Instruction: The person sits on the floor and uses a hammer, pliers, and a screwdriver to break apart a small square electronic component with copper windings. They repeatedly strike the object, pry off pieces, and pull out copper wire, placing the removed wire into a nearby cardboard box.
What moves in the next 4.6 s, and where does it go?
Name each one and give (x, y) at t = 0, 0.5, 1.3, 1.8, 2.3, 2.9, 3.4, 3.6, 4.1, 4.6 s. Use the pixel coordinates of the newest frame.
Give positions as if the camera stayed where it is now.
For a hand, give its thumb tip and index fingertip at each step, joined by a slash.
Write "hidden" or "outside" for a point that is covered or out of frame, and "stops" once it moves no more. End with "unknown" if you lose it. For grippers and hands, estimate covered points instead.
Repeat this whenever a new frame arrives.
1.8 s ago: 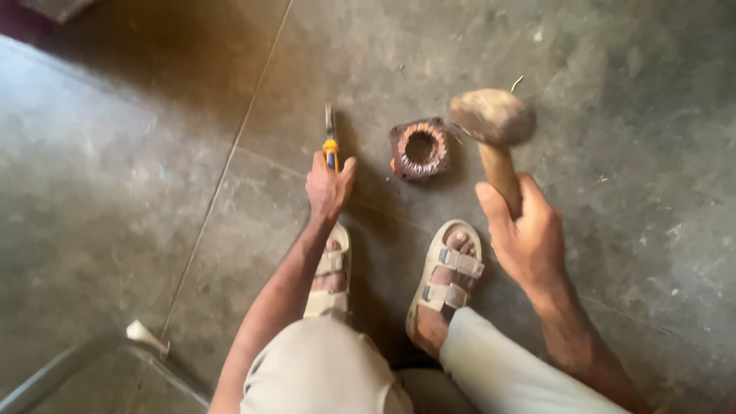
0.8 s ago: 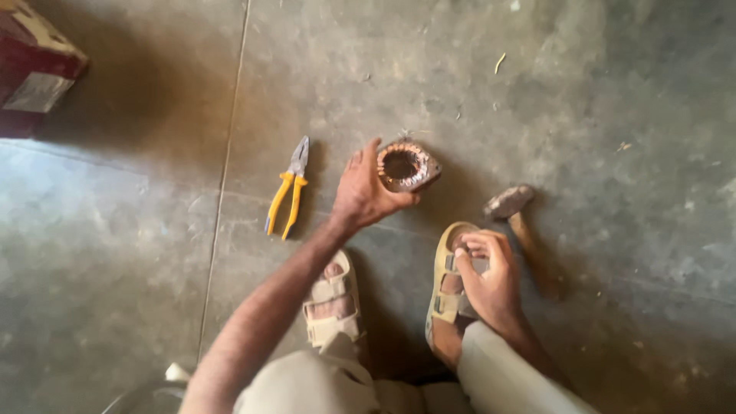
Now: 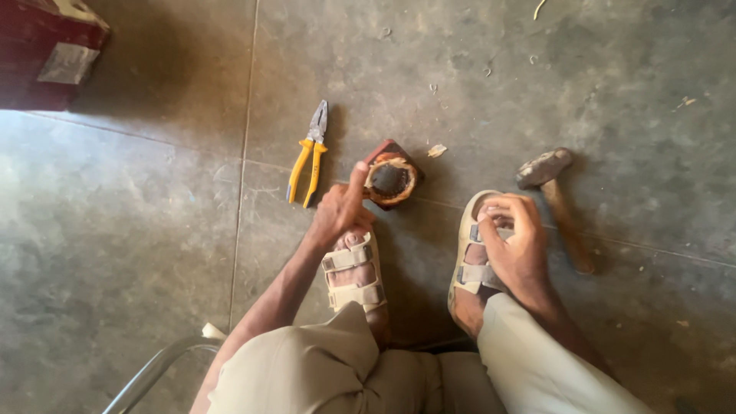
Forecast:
square motor stator with copper windings: (390, 177) (386, 176) (397, 177) (394, 174) (396, 176) (397, 152) (395, 171) (398, 171) (400, 170) (388, 172)
hammer with wooden handle: (555, 198) (554, 193) (547, 175) (470, 154) (452, 169) (544, 176) (550, 171) stops
left hand: (366, 174)/(376, 195) (387, 181)/(357, 174) (390, 181)/(366, 179) (390, 181)/(366, 182) (389, 182)/(369, 182) (386, 188)/(399, 167) (398, 205)/(396, 181) (412, 190)/(395, 166) (427, 173)/(422, 143) (409, 167)/(403, 138)
right hand: (483, 217)/(488, 205) (555, 209)/(589, 198) (513, 207)/(509, 220) (443, 191)/(455, 198) (437, 191)/(453, 183) (526, 196)/(542, 205) (537, 195)/(548, 182) (474, 214)/(479, 207) (459, 216)/(464, 212) (457, 216)/(461, 210)

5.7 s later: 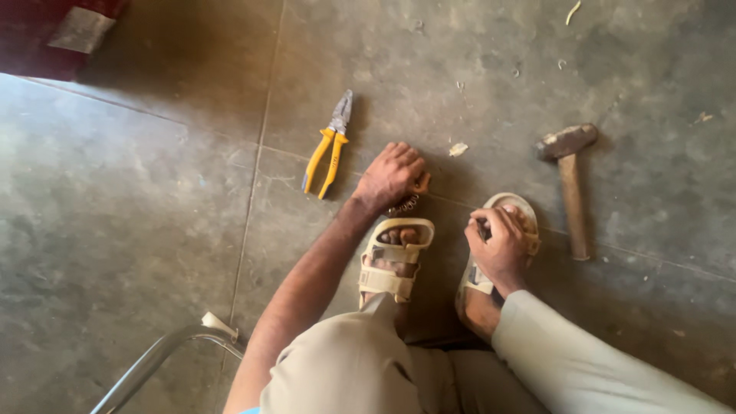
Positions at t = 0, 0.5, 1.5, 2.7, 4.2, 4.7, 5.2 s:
square motor stator with copper windings: (401, 192) (396, 185) (400, 185) (400, 174) (408, 168) (418, 122) (420, 106)
yellow-handled pliers: (332, 141) (332, 140) (479, 211) (466, 177) (500, 209) (518, 227) (520, 224)
left hand: (416, 178)/(409, 171) (357, 173)/(329, 148) (384, 184)/(375, 149) (387, 147)/(376, 134) (403, 126)/(398, 124) (410, 110)/(388, 97) (422, 150)/(418, 115)
right hand: (471, 222)/(474, 218) (470, 219)/(478, 212) (480, 224)/(479, 220) (470, 203)/(485, 174) (505, 238)/(506, 202) (510, 254)/(526, 231) (508, 249)/(522, 238)

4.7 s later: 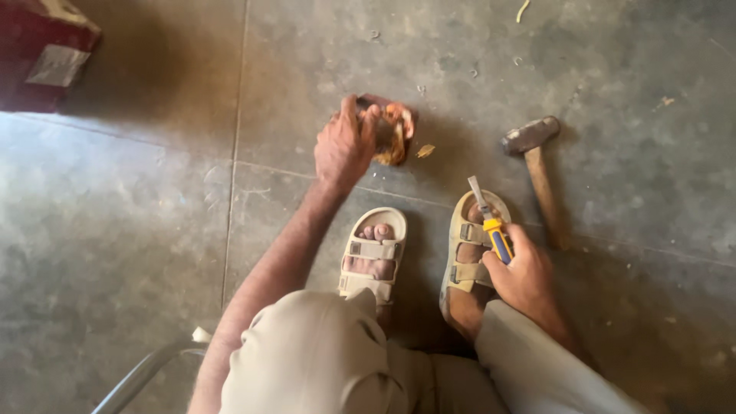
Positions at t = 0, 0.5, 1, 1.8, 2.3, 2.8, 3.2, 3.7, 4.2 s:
square motor stator with copper windings: (386, 129) (389, 113) (390, 111) (396, 153) (397, 154) (408, 149) stops
yellow-handled pliers: (492, 225) (492, 222) (467, 221) (461, 159) (468, 157) (482, 161) (475, 174) (460, 192) (451, 184)
left hand: (376, 118)/(356, 106) (393, 156)/(386, 122) (409, 141)/(390, 119) (398, 187)/(395, 151) (407, 189)/(416, 119) (429, 175)/(402, 108) (430, 174)/(394, 106) (424, 199)/(396, 112) (437, 185)/(383, 121)
right hand: (487, 253)/(502, 229) (484, 247)/(499, 235) (462, 246)/(474, 241) (467, 189)/(475, 176) (478, 178)/(494, 158) (478, 183)/(500, 163) (465, 196)/(493, 174) (454, 212)/(450, 212) (444, 211)/(453, 207)

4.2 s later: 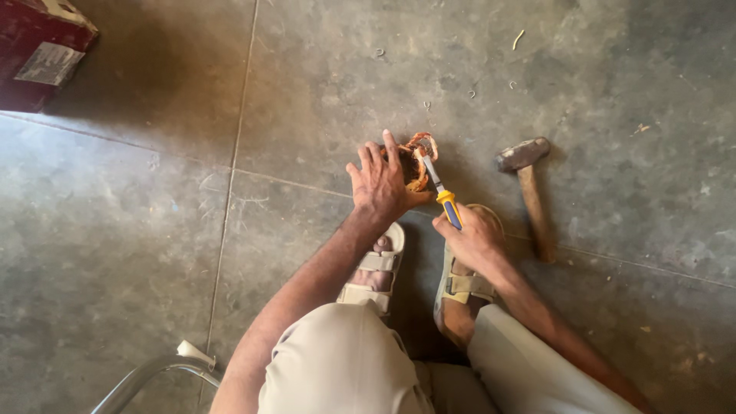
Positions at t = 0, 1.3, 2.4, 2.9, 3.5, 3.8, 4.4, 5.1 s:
square motor stator with copper windings: (407, 168) (396, 186) (396, 186) (406, 171) (403, 183) (404, 186) (402, 187) (396, 190)
yellow-handled pliers: (446, 199) (458, 230) (467, 230) (484, 218) (502, 203) (510, 204) (504, 203) (451, 218)
loop of copper wire: (425, 144) (427, 171) hidden hidden hidden hidden hidden hidden
left hand: (432, 199)/(381, 135) (418, 162)/(427, 169) (295, 136)/(285, 121) (425, 196)/(396, 145) (415, 211)/(398, 151) (418, 213)/(399, 152) (417, 215)/(403, 153) (418, 219)/(387, 148)
right hand: (438, 225)/(446, 221) (460, 264)/(462, 232) (468, 259)/(465, 245) (478, 244)/(486, 242) (480, 213)/(493, 196) (448, 196)/(459, 178) (499, 218)/(512, 214) (465, 251)/(454, 234)

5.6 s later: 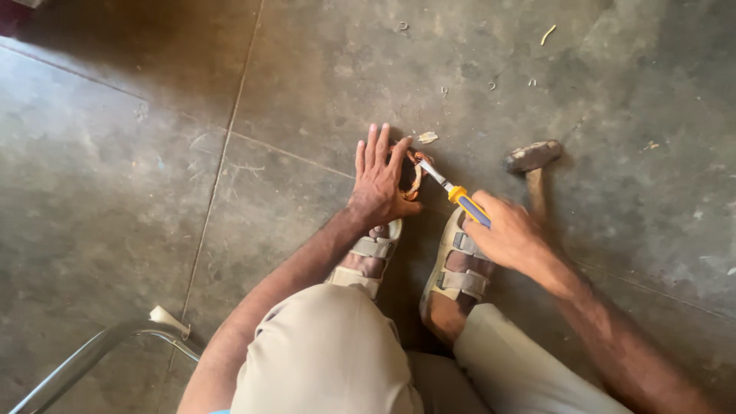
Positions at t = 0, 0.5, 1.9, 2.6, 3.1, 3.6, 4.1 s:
yellow-handled pliers: (458, 195) (460, 202) (453, 218) (451, 233) (469, 241) (454, 235) (466, 220)
left hand: (418, 207)/(406, 136) (419, 212)/(405, 143) (411, 167)/(418, 166) (261, 95)/(230, 66) (418, 207)/(402, 150) (412, 199)/(397, 145) (390, 217)/(430, 144)
right hand: (473, 223)/(474, 214) (459, 226)/(461, 229) (452, 245)/(450, 229) (444, 252)/(441, 244) (459, 263)/(455, 249) (446, 257)/(446, 246) (458, 244)/(458, 243)

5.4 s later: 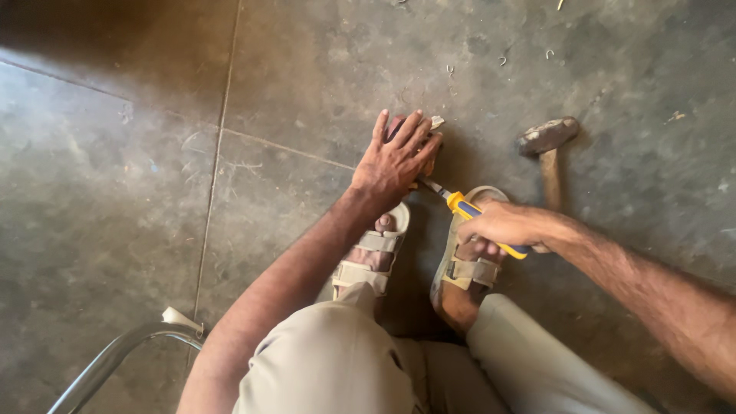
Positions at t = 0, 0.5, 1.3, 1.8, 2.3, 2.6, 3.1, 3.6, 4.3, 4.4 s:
square motor stator with copper windings: (409, 151) (409, 152) (417, 149) (414, 147) (415, 149) (413, 151) (415, 151) (413, 157) (411, 169) (410, 168)
yellow-handled pliers: (458, 202) (451, 207) (460, 199) (464, 195) (465, 202) (465, 197) (463, 192) (458, 197) (450, 231) (447, 231)
left hand: (418, 174)/(442, 131) (415, 182)/(444, 137) (402, 195)/(437, 126) (402, 194)/(437, 118) (401, 192)/(435, 118) (399, 192)/(434, 118) (406, 199)/(438, 125) (409, 186)/(438, 124) (392, 196)/(416, 133) (394, 193)/(415, 134)
right hand: (462, 233)/(472, 237) (455, 236)/(460, 233) (459, 222)/(468, 225) (467, 218)/(460, 214) (474, 220)/(469, 213) (454, 206)/(471, 207) (457, 205)/(481, 209) (450, 211)/(474, 208) (455, 270)/(448, 244) (450, 267)/(445, 250)

